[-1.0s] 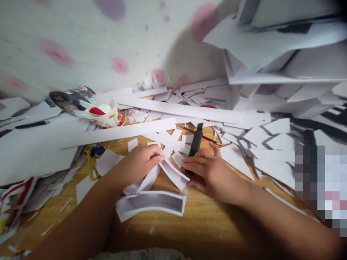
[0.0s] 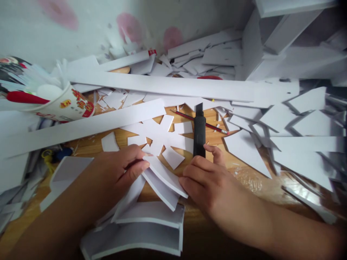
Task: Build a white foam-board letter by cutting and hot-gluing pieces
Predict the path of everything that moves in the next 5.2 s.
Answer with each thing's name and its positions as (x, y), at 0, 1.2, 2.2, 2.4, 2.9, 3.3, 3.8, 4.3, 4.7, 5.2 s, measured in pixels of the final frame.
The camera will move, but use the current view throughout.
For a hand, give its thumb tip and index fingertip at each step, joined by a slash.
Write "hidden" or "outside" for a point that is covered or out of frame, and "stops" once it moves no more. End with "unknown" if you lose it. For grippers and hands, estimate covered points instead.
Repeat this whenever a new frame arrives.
left hand: (149, 163)/(141, 170) (130, 172)/(143, 170) (50, 164)/(50, 153) (41, 172)/(49, 157) (68, 176)/(70, 173) (42, 163)/(54, 168) (125, 75)/(123, 72) (129, 68)/(126, 62) (139, 74)/(137, 71) unknown
right hand: (183, 181)/(188, 193) (185, 201)/(176, 187) (186, 199)/(177, 194) (187, 199)/(179, 195) (188, 197)/(179, 194) (189, 197)/(178, 195) (195, 177)/(188, 183) (197, 165)/(192, 167) (199, 165)/(193, 169) (204, 174)/(194, 181)

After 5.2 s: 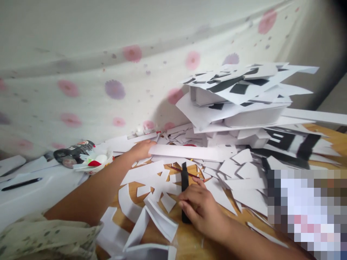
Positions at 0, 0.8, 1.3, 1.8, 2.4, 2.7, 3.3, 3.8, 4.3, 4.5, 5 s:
long white foam-board strip: (130, 176) (105, 188) (109, 247) outside outside outside outside outside outside outside outside
black utility knife: (185, 186) (185, 186) (185, 186) (185, 186) (185, 186) (185, 186) (185, 186) (187, 186) (212, 249) outside (192, 255)
right hand: (183, 200)/(179, 206) (185, 196)/(181, 199) (193, 186)/(188, 173) (183, 248)/(184, 248) (182, 246)/(182, 247) (181, 217)/(176, 223) (184, 202)/(178, 200) (183, 200)/(183, 192) outside/(204, 228) outside/(189, 239) outside/(180, 233)

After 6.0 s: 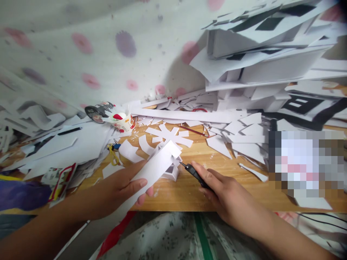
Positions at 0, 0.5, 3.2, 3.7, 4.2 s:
long white foam-board strip: (130, 195) (126, 200) (181, 191) hidden hidden
black utility knife: (196, 176) (212, 179) (216, 189) (229, 145) (235, 153)
left hand: (148, 178)/(157, 166) (146, 184)/(153, 169) (187, 190)/(184, 192) unknown
right hand: (203, 189)/(190, 162) (215, 191)/(204, 164) (229, 209)/(212, 181) (239, 155)/(228, 139) (222, 165)/(217, 171)

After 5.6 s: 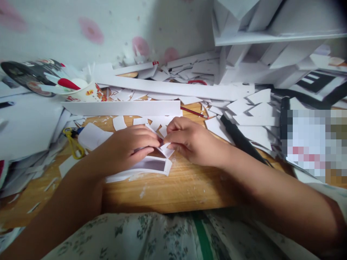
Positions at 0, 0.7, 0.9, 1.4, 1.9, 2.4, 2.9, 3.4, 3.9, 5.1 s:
left hand: (154, 146)/(160, 150) (151, 151)/(162, 152) (152, 152)/(162, 152) (153, 152)/(163, 153) (153, 152)/(163, 152) (154, 152)/(169, 151) (154, 150)/(169, 152) (153, 148)/(166, 151) (154, 153)/(170, 153) (152, 149)/(152, 156)
right hand: (170, 145)/(164, 149) (171, 143)/(165, 149) (170, 144)/(164, 149) (169, 144)/(163, 149) (181, 135)/(174, 138) (180, 144)/(173, 146) (177, 147)/(172, 148) (173, 150)/(166, 143) (182, 160)/(162, 131) (170, 145)/(159, 149)

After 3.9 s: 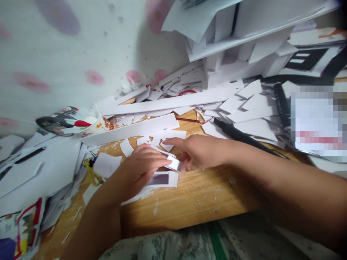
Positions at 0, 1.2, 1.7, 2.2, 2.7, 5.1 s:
left hand: (157, 168)/(172, 166) (155, 165)/(156, 172) (155, 164)/(160, 169) (155, 165)/(166, 165) (153, 165)/(164, 165) unknown
right hand: (186, 170)/(163, 146) (168, 159)/(160, 164) (168, 160)/(161, 165) (174, 157)/(165, 163) (170, 158)/(168, 165) unknown

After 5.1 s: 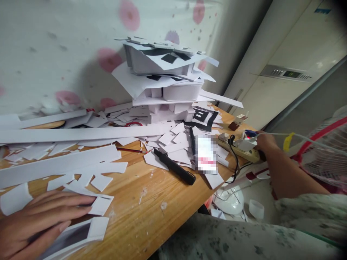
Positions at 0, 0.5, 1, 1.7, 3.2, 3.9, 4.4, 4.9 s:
blue hot glue gun: hidden (268, 190) (194, 214) (146, 210) (140, 213) (139, 216) (138, 214) (137, 210)

